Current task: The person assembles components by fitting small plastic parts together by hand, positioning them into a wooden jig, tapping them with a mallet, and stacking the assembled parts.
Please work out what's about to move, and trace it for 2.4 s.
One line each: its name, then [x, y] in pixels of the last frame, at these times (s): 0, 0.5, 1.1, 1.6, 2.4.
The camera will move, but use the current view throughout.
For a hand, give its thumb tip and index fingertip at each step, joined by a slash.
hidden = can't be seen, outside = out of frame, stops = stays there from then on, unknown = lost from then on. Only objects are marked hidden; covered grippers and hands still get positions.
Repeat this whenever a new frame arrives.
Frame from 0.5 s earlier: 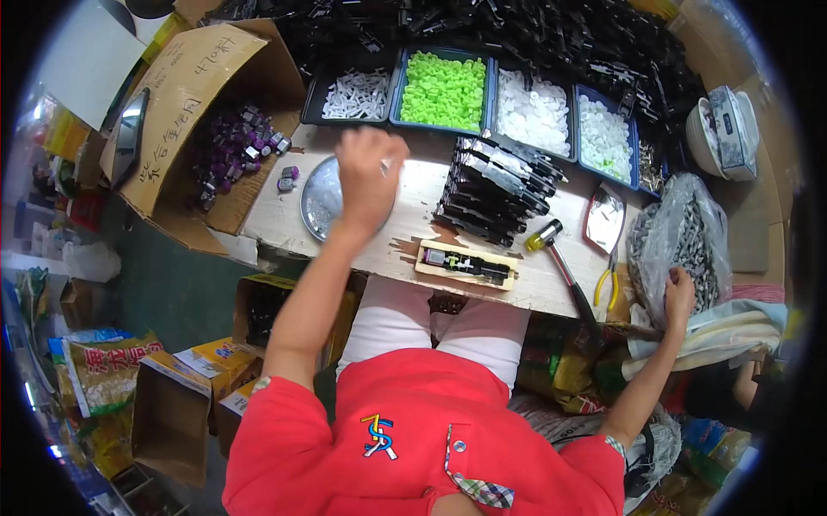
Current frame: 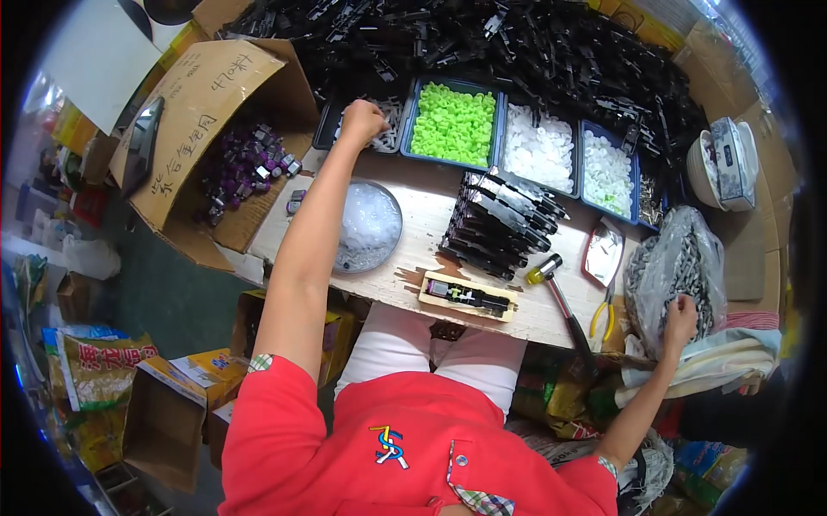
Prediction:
small white plastic pin: hidden [366, 122] [361, 252] [372, 250] [472, 300]
small metal spring: hidden hidden [688, 304] [661, 298] [505, 308]
left hand: [385, 126]/[381, 117] [367, 120]/[370, 115] [355, 248]/[353, 244] [362, 252]/[365, 251] [459, 299]/[465, 286]
right hand: [674, 304]/[678, 299] [673, 305]/[678, 300] [681, 301]/[687, 295] [654, 301]/[660, 289] [506, 318]/[512, 303]

